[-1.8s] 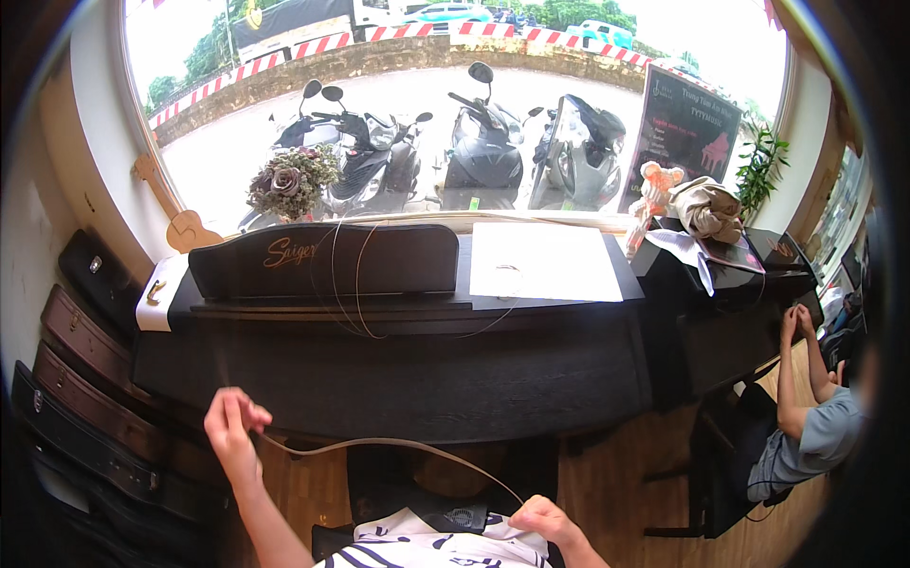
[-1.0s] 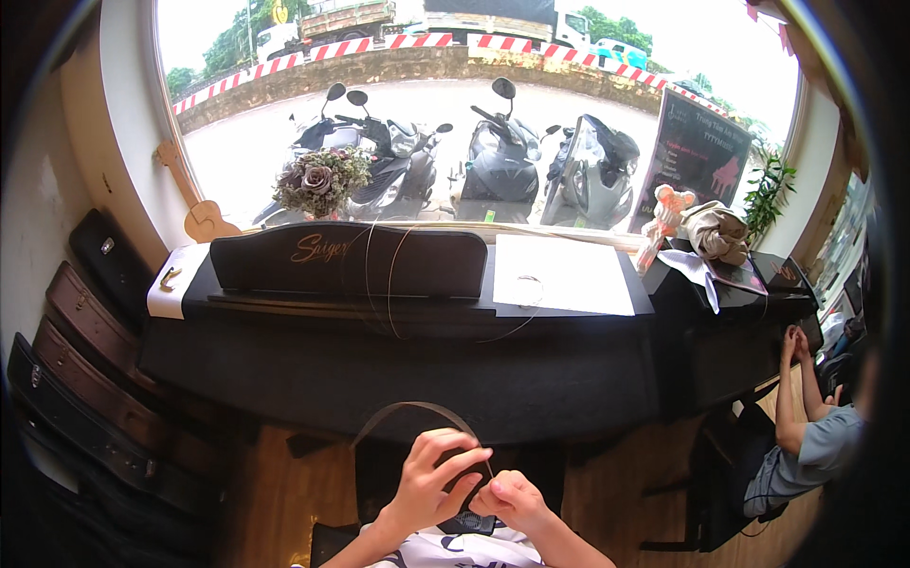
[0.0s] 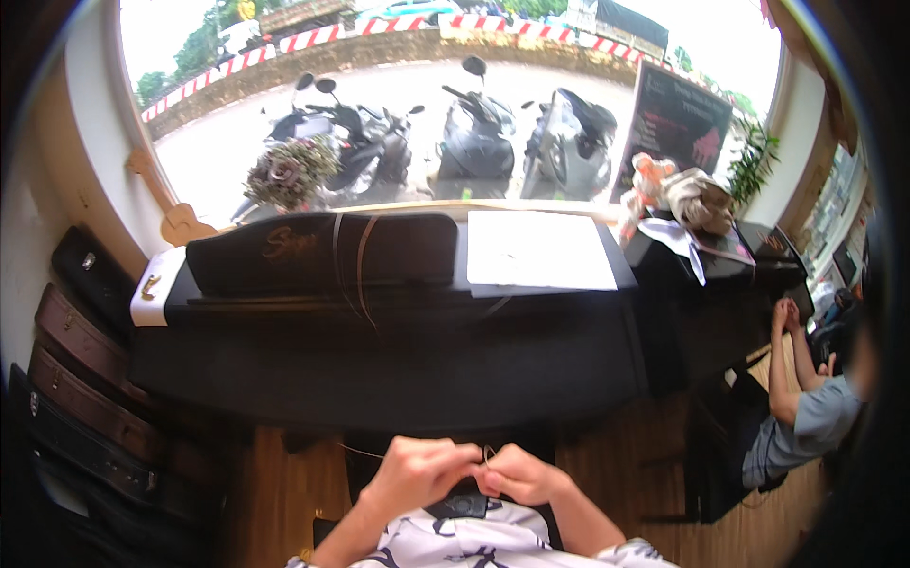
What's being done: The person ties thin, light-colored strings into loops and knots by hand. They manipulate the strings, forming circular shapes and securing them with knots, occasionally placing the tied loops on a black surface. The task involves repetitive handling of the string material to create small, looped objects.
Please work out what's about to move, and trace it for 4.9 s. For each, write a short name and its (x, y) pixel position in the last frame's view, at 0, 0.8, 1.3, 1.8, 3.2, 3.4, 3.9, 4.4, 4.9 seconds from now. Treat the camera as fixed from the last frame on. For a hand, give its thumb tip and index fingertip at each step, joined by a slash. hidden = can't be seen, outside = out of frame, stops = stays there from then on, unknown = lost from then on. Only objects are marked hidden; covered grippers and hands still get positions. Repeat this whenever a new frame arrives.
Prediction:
bronze guitar string: (486, 453) (457, 255) (490, 231) (502, 215) (453, 251) (450, 252) (464, 240) (482, 218) (502, 204)
left hand: (477, 466)/(475, 454) (467, 227)/(458, 251) (482, 254)/(481, 250) (460, 281)/(463, 281) (430, 243)/(418, 232) (442, 238)/(427, 227) (441, 218)/(432, 220) (448, 258)/(470, 216) (455, 268)/(453, 258)
right hand: (484, 476)/(493, 490) (473, 230)/(486, 282) (479, 221)/(476, 265) (485, 205)/(465, 219) (450, 260)/(475, 279) (448, 272)/(475, 291) (478, 260)/(504, 290) (497, 231)/(489, 288) (467, 215)/(462, 230)

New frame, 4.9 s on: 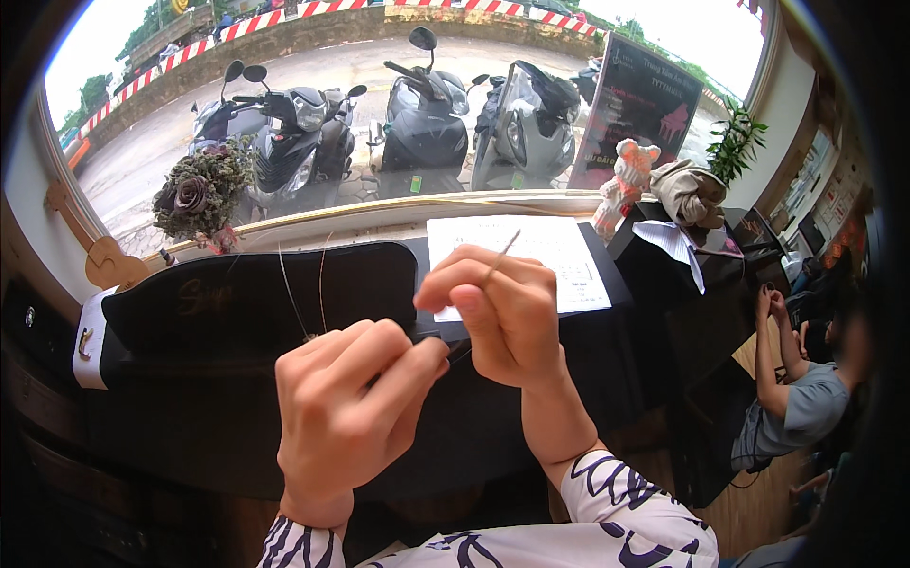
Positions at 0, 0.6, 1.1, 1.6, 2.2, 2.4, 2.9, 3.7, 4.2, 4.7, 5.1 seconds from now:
bronze guitar string: (500, 256) (458, 356) (433, 327) (416, 288) (440, 236) (434, 232) (421, 222) (417, 217) (420, 334) (478, 510) (471, 530)
left hand: (430, 360)/(427, 351) (459, 349)/(438, 348) (433, 325)/(409, 356) (386, 263)/(393, 276) (397, 261)/(401, 253) (409, 282)/(409, 279) (410, 301)/(411, 295) (414, 295)/(409, 291) (437, 365)/(432, 381) (460, 527)/(468, 528) (461, 550)/(464, 541)
right hand: (446, 289)/(437, 301) (468, 353)/(517, 367) (444, 333)/(484, 344) (465, 265)/(474, 314) (494, 213)/(506, 254) (490, 214)/(499, 252) (455, 226)/(436, 252) (468, 229)/(435, 246) (486, 316)/(490, 340) (515, 509)/(509, 520) (506, 523)/(502, 541)

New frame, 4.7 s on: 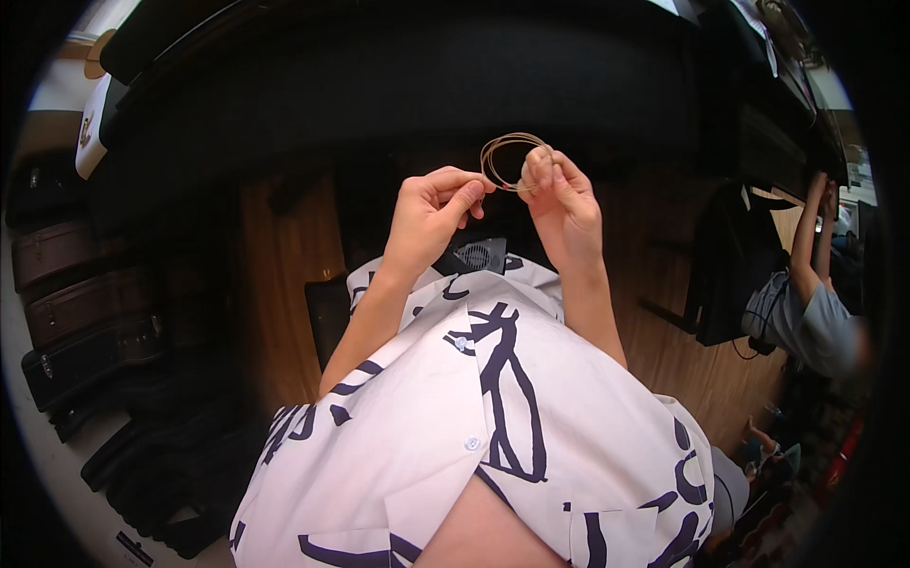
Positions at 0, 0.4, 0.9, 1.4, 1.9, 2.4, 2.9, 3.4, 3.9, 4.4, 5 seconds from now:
bronze guitar string: (509, 156) (498, 171) (483, 172) (493, 163) (499, 167) (474, 173) (485, 171) (498, 169) (476, 172) (480, 171) (487, 163)
left hand: (483, 182)/(493, 189) (480, 209)/(485, 196) (477, 217)/(483, 217) (466, 188)/(475, 184) (480, 214)/(482, 205) (458, 189)/(463, 184) (482, 203)/(479, 184) (485, 211)/(489, 194) (458, 192)/(457, 182) (459, 194)/(463, 182) (476, 199)/(477, 178)
right hand: (557, 160)/(547, 177) (546, 163)/(538, 193) (506, 160)/(494, 185) (530, 156)/(511, 176) (540, 149)/(521, 167) (510, 159)/(496, 179) (526, 154)/(508, 172) (537, 149)/(518, 167) (505, 160)/(495, 183) (505, 156)/(496, 180) (520, 150)/(504, 172)

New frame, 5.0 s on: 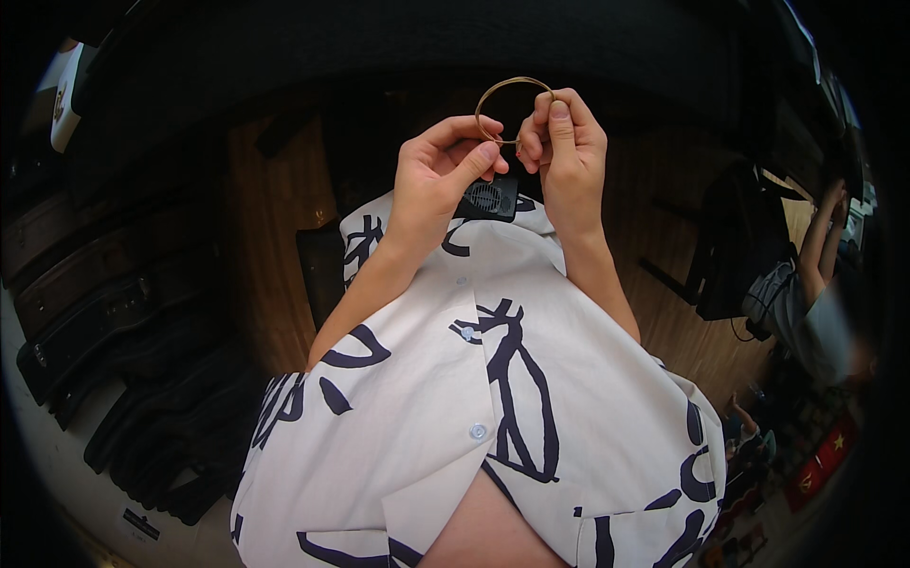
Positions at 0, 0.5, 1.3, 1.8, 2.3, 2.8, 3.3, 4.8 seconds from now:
bronze guitar string: (513, 108) (522, 113) (497, 118) (506, 121) (503, 111) (490, 109) (487, 159) (483, 149)
left hand: (499, 149)/(499, 124) (502, 162)/(508, 139) (458, 137)/(457, 124) (476, 156)/(489, 138) (504, 163)/(496, 129) (466, 126)/(474, 121) (468, 151)/(478, 136) (483, 143)/(482, 130)
right hand: (554, 98)/(533, 120) (565, 96)/(544, 119) (530, 110)/(518, 141) (539, 103)/(524, 129) (546, 101)/(527, 128) (529, 117)/(513, 130) (507, 151)/(502, 146) (494, 144)/(488, 142)

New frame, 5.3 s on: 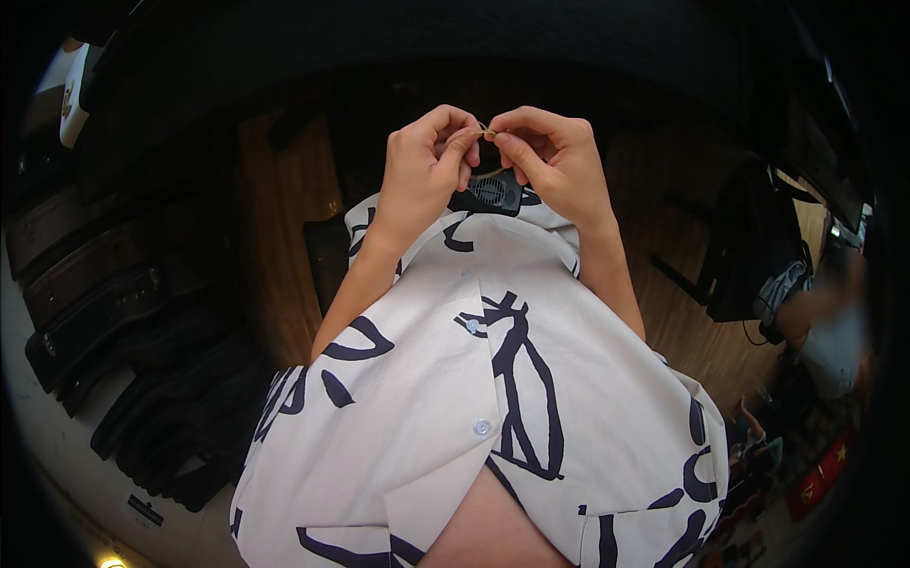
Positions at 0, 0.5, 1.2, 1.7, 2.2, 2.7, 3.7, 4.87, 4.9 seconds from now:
bronze guitar string: (486, 145) (493, 140) (500, 149) (509, 166) (504, 165) (508, 172) (527, 117) hidden hidden
left hand: (477, 133)/(482, 136) (484, 134)/(487, 131) (489, 140)/(488, 144) (499, 152)/(497, 147) (502, 145)/(502, 152) (502, 155)/(506, 174) (504, 110)/(510, 109) outside outside
right hand: (499, 140)/(492, 136) (513, 136)/(505, 132) (512, 130)/(507, 126) (517, 150)/(513, 163) (516, 149)/(512, 168) (518, 154)/(513, 171) (543, 114)/(543, 108) outside outside

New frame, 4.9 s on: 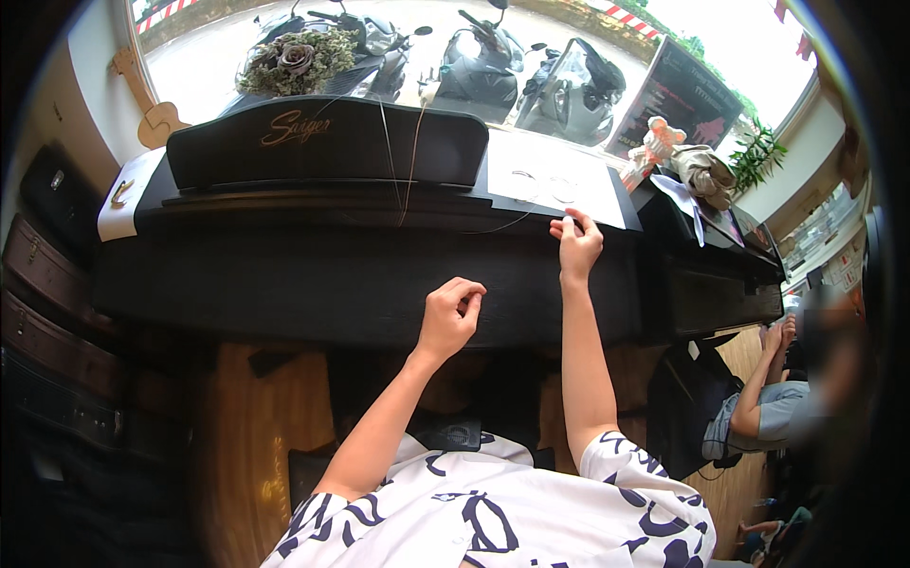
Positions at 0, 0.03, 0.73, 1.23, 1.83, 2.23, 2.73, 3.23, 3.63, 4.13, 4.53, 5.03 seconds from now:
thin copper guitar string: (414, 156) (414, 156) (414, 156) (430, 152) (438, 159) (430, 169) (445, 157) (463, 203) (437, 167) (449, 182) (455, 171) (459, 171)
left hand: (479, 292)/(485, 289) (479, 293)/(485, 290) (427, 216)/(406, 209) (406, 219)/(405, 220) (409, 223)/(409, 225) (409, 227)/(408, 227) (415, 236)/(411, 240) (404, 224)/(401, 219) (415, 228)/(417, 215) (413, 231)/(416, 227) (406, 229)/(408, 229) (421, 236)/(424, 230)
right hand: (568, 218)/(566, 209) (559, 224)/(557, 215) (510, 250)/(502, 244) (433, 186)/(430, 201) (459, 183)/(455, 204) (457, 208)/(455, 230) (446, 234)/(444, 238) (456, 220)/(449, 221) (446, 218)/(436, 217) (437, 219)/(427, 220) (449, 210)/(443, 214) (452, 213)/(442, 223)

